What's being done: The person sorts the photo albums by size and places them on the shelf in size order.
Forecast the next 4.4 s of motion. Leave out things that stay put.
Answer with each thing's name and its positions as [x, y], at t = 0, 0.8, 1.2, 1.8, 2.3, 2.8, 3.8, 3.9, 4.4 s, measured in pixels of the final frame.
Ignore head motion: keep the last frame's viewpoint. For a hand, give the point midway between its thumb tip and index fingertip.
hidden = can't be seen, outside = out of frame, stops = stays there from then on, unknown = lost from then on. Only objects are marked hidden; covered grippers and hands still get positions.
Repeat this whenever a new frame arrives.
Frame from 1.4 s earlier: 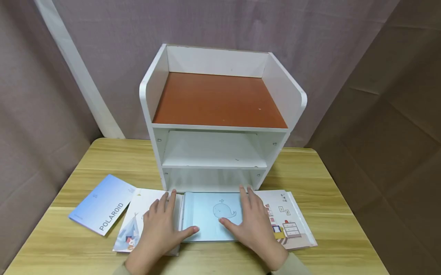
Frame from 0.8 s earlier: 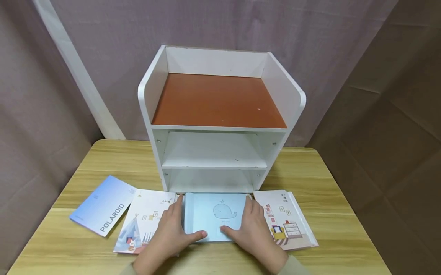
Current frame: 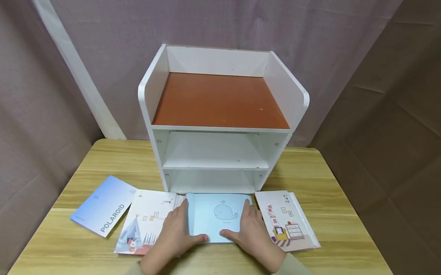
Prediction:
light blue whale photo album: [218, 218] [217, 217] [217, 216] [211, 218] [210, 214] [211, 207] [221, 154] [220, 152] [224, 146]
left hand: [204, 215] [201, 207] [201, 208] [193, 214] [188, 211] [184, 206] [181, 155] [180, 154] [187, 154]
right hand: [242, 215] [241, 216] [242, 216] [248, 207] [247, 208] [250, 209] [265, 169] stops

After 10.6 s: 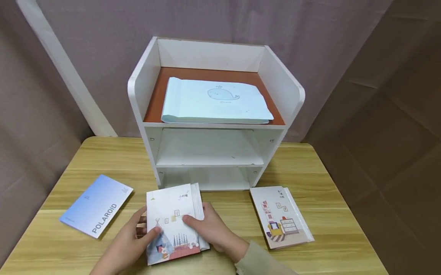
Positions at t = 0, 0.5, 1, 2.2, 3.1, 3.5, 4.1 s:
white photo album with tent illustration: [176, 223] [180, 217] [185, 206] [184, 187] [185, 171] [185, 158] [187, 148]
left hand: [163, 214] [166, 211] [183, 213] [174, 197] [175, 192] [178, 180] [180, 167]
right hand: [193, 211] [203, 205] [210, 196] [210, 200] [211, 192] [209, 179] [208, 169]

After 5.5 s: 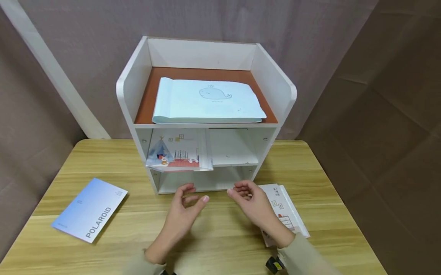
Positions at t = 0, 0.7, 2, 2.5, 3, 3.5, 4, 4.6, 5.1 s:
white photo album with furniture illustration: [281, 212] [281, 212] [271, 216] [266, 223] [249, 225] [236, 212] [232, 196] [222, 190] [217, 178]
left hand: [209, 189] [241, 209] [264, 221] [256, 225] [238, 223] [226, 214] [224, 203] [218, 200] [215, 189]
right hand: [238, 188] [273, 196] [291, 199] [284, 202] [270, 201] [262, 194] [260, 181] [250, 174] [245, 186]

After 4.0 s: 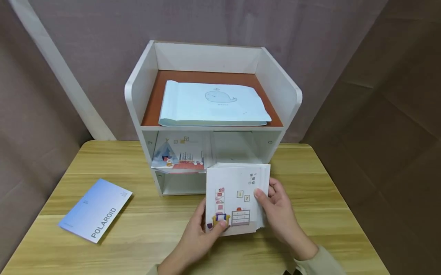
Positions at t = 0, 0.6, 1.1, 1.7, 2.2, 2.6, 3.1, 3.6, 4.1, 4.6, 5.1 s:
white photo album with furniture illustration: [237, 199] [227, 193] [222, 180] [222, 172] [232, 160] [234, 156] [233, 155] [232, 151] stops
left hand: [228, 206] [222, 202] [219, 192] [214, 179] [230, 178] [235, 171] [236, 172] [234, 166] [234, 166] [229, 175] [194, 198]
right hand: [264, 184] [254, 177] [249, 189] [247, 186] [259, 173] [261, 165] [256, 176] [253, 168] [253, 167] [247, 175] [224, 190]

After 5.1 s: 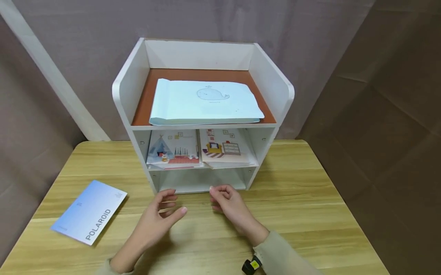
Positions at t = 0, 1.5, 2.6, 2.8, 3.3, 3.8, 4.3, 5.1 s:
small blue Polaroid album: [90, 212] [93, 212] [105, 223] [111, 222] [129, 227] [166, 225] [190, 208] [195, 195]
left hand: [189, 197] [108, 194] [118, 203] [119, 204] [131, 212] [155, 218] [181, 216] [188, 204]
right hand: [219, 188] [140, 204] [139, 210] [139, 211] [155, 211] [187, 205] [213, 191] [217, 195]

